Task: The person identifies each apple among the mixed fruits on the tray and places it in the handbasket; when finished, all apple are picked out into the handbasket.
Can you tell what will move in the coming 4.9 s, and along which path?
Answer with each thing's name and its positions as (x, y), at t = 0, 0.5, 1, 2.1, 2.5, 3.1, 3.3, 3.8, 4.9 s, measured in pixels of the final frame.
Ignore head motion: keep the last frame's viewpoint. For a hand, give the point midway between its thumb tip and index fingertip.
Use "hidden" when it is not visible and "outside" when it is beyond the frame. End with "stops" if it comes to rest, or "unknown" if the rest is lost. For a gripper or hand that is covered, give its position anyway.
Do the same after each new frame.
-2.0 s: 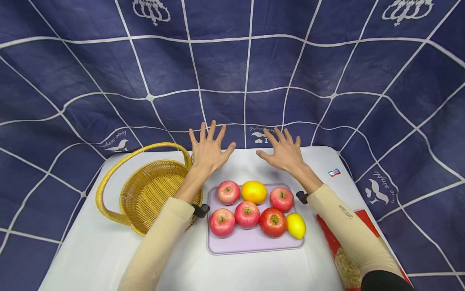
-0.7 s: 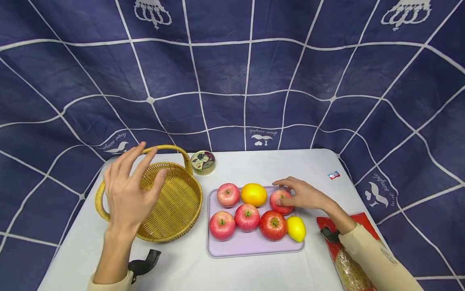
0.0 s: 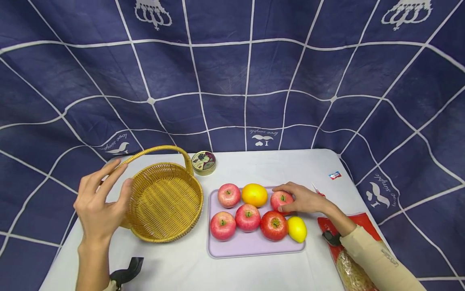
pinkish-red apple: (282, 202) (282, 202) (282, 202) (282, 202) (282, 201) (282, 199) (282, 198) (281, 197) (273, 194)
left hand: (118, 173) (113, 174) (107, 178) (99, 181) stops
right hand: (275, 203) (275, 204) (275, 203) (275, 204) (274, 203) (274, 200) (274, 198) (273, 197) (263, 194)

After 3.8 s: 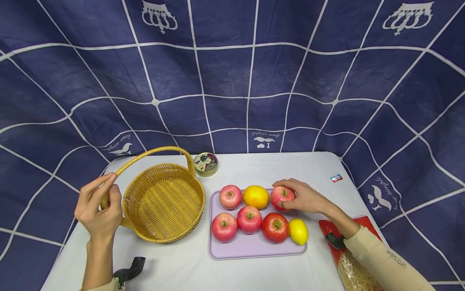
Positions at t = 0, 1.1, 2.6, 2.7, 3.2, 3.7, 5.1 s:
pinkish-red apple: (283, 198) (274, 195) (254, 197) (253, 197) (246, 196) (240, 196) (222, 197)
right hand: (275, 198) (265, 196) (244, 198) (243, 198) (236, 197) (230, 197) (211, 199)

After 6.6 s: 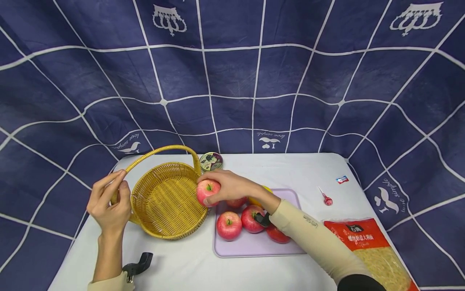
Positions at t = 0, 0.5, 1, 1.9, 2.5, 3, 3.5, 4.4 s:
pinkish-red apple: (209, 192) (203, 192) (198, 192) (191, 192) (186, 192) (183, 192) stops
right hand: (197, 195) (192, 194) (187, 194) (178, 193) (172, 193) (170, 192) (167, 191) (166, 192)

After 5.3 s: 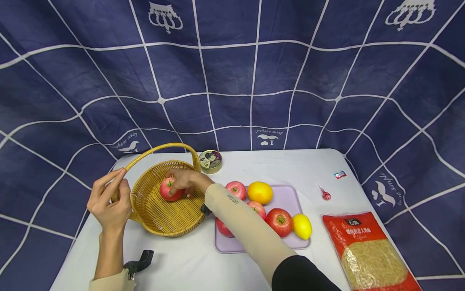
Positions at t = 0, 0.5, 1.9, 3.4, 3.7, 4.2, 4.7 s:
right hand: (162, 189) (160, 185) (158, 183) (197, 193) (217, 191) (243, 199) (264, 212)

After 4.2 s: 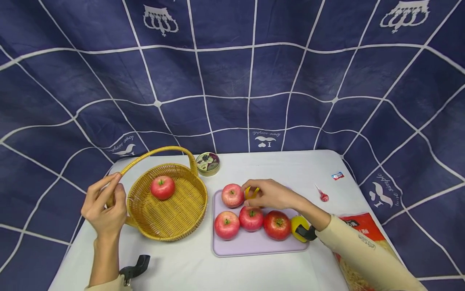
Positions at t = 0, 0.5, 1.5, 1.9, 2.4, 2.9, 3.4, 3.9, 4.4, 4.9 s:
right hand: (241, 202) (262, 214) (271, 226) (271, 229) (270, 232) (270, 233) (270, 232) (271, 231) (271, 228) (272, 226)

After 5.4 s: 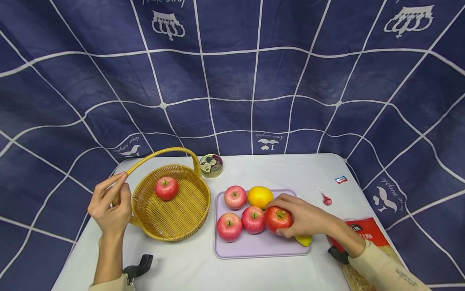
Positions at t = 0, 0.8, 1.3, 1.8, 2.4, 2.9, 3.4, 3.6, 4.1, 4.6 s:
large deep red apple: (278, 220) (268, 218) (263, 215) (253, 213) (240, 209) (230, 205) (221, 201) (217, 200) (207, 198) (196, 199)
right hand: (270, 224) (260, 223) (255, 219) (246, 217) (232, 213) (222, 209) (212, 205) (208, 205) (198, 203) (187, 203)

